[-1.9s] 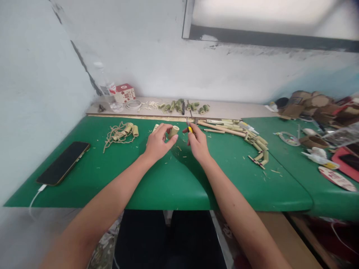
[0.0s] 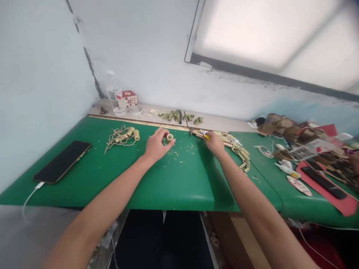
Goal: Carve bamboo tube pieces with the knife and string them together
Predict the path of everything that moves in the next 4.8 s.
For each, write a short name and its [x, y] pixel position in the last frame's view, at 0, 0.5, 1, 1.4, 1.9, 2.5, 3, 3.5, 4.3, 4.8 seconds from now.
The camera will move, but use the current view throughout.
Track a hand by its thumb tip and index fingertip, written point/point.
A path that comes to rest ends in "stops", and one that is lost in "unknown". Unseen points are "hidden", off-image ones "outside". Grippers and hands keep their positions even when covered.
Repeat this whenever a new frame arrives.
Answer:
short bamboo tube: [169, 137] [169, 137] [171, 136] [169, 135] [157, 132] [156, 134] [149, 132] [146, 132] [163, 133] [170, 143]
yellow utility knife: [207, 137] [205, 136] [206, 139] [192, 151] [179, 129] [175, 151] [164, 151] [194, 153] [184, 136] [184, 140]
wooden-handled carving tool: [202, 138] [201, 136] [202, 138] [190, 152] [177, 130] [171, 154] hidden hidden [184, 134] [185, 138]
left hand: [173, 139]/[168, 138] [171, 139]/[167, 138] [172, 139]/[167, 138] [170, 137]/[165, 136] [156, 135]/[154, 133] [153, 138]/[153, 135] [149, 136]/[145, 132] [147, 135]/[144, 133] [163, 137]/[161, 135] [168, 146]/[167, 141]
right hand: [206, 138]/[205, 134] [203, 138]/[203, 137] [203, 141]/[203, 140] [193, 152]/[189, 152] [180, 132]/[178, 132] [177, 151]/[170, 150] [164, 153]/[161, 149] [193, 156]/[193, 157] [182, 139]/[181, 134] [182, 142]/[180, 137]

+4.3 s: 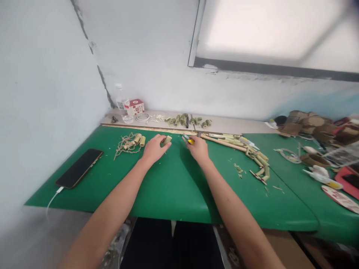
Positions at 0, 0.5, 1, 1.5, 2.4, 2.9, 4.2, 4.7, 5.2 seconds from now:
short bamboo tube: [167, 140] [175, 149] [172, 148] [173, 149] [174, 153] stops
wooden-handled carving tool: [186, 141] [186, 145] [186, 145] [186, 146] [186, 150] stops
tangled jute twine: [125, 146] [125, 146] [125, 146] [125, 146] [133, 138] [136, 147] [166, 159] [162, 161] [161, 162]
single strand of twine: hidden hidden hidden hidden hidden hidden [183, 138] [199, 138] [199, 138]
left hand: [169, 143]/[167, 141] [175, 152]/[174, 146] [173, 152]/[173, 145] [174, 147]/[172, 144] [134, 135]/[135, 130] [169, 139]/[171, 134] [173, 140]/[173, 128] [160, 135]/[157, 121] [165, 164]/[169, 155]
right hand: [189, 144]/[188, 139] [189, 148]/[187, 143] [188, 147]/[187, 142] [188, 148]/[186, 142] [193, 146]/[190, 139] [172, 151]/[174, 137] [189, 137]/[188, 142] [213, 130]/[206, 141] [215, 131]/[206, 137]

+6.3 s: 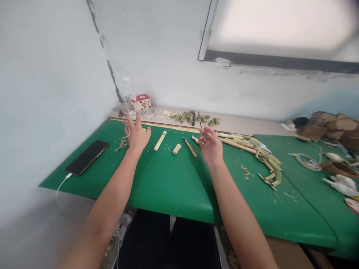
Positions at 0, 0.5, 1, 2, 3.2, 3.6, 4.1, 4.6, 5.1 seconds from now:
long bamboo tube with holes: [160, 140] [160, 140] [160, 140] [160, 140] [162, 137] [167, 135] [174, 140] [176, 141] [178, 142]
single strand of twine: [203, 135] [202, 135] [201, 136] [195, 137] [195, 136] [194, 136] [195, 136] [194, 135] [192, 136]
left hand: [148, 128]/[139, 113] [137, 128]/[129, 113] [146, 128]/[140, 114] [142, 128]/[139, 110] [163, 142]/[162, 134] [165, 140]/[167, 136] [169, 144]/[174, 140] [170, 146]/[175, 143] [172, 147]/[178, 144]

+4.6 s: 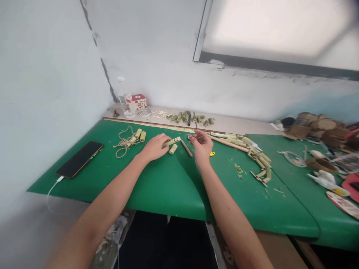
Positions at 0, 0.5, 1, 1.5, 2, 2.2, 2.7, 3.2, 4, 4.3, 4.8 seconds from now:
right hand: [191, 137]/[194, 132] [191, 137]/[194, 132] [189, 138]/[193, 133] [186, 141]/[188, 136] [186, 140]/[188, 134] [186, 140]/[189, 134] [184, 138]/[187, 135] [186, 136]/[187, 135] [189, 134]/[187, 132] [187, 137]/[187, 133] [186, 136]/[189, 138]

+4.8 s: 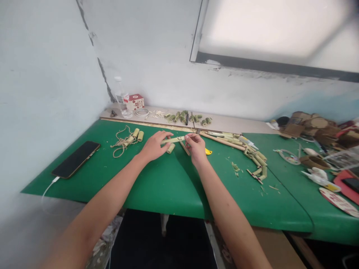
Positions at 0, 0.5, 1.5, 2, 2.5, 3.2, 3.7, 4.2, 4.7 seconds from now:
long bamboo tube with holes: [173, 140] [173, 138] [178, 133] [178, 131] [176, 131] [176, 133] [174, 132] stops
left hand: [169, 143]/[173, 137] [169, 141]/[173, 134] [165, 134]/[164, 133] [166, 132]/[166, 133] [164, 130]/[162, 131] [164, 129]/[162, 132] [162, 128]/[159, 129] [162, 128]/[159, 130] [160, 127]/[156, 128]
right hand: [184, 135]/[187, 137] [185, 134]/[186, 137] [189, 133]/[190, 137] [190, 132]/[191, 135] [190, 133]/[191, 134] [189, 135]/[193, 134] [187, 135]/[192, 134] [188, 134]/[192, 131] [188, 134]/[191, 134]

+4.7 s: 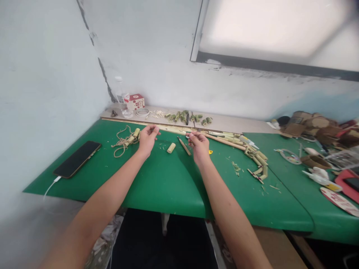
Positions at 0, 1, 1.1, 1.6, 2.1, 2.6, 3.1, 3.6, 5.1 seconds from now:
long bamboo tube with holes: [173, 130] [169, 132] [169, 132] [170, 131] [171, 132] [172, 131] [172, 132] [171, 133] [151, 120]
left hand: [160, 126]/[157, 128] [157, 126]/[155, 125] [157, 126]/[155, 125] [158, 128]/[156, 126] [159, 129]/[157, 127] [159, 129]/[156, 128] [160, 130]/[157, 128] [159, 130]/[157, 128] [140, 124]/[140, 125]
right hand: [188, 134]/[191, 134] [185, 135]/[188, 135] [184, 135]/[188, 135] [184, 135]/[189, 136] [186, 135]/[189, 137] [185, 136]/[190, 137] [186, 135]/[190, 136] [183, 136]/[187, 137] [202, 129]/[201, 131]

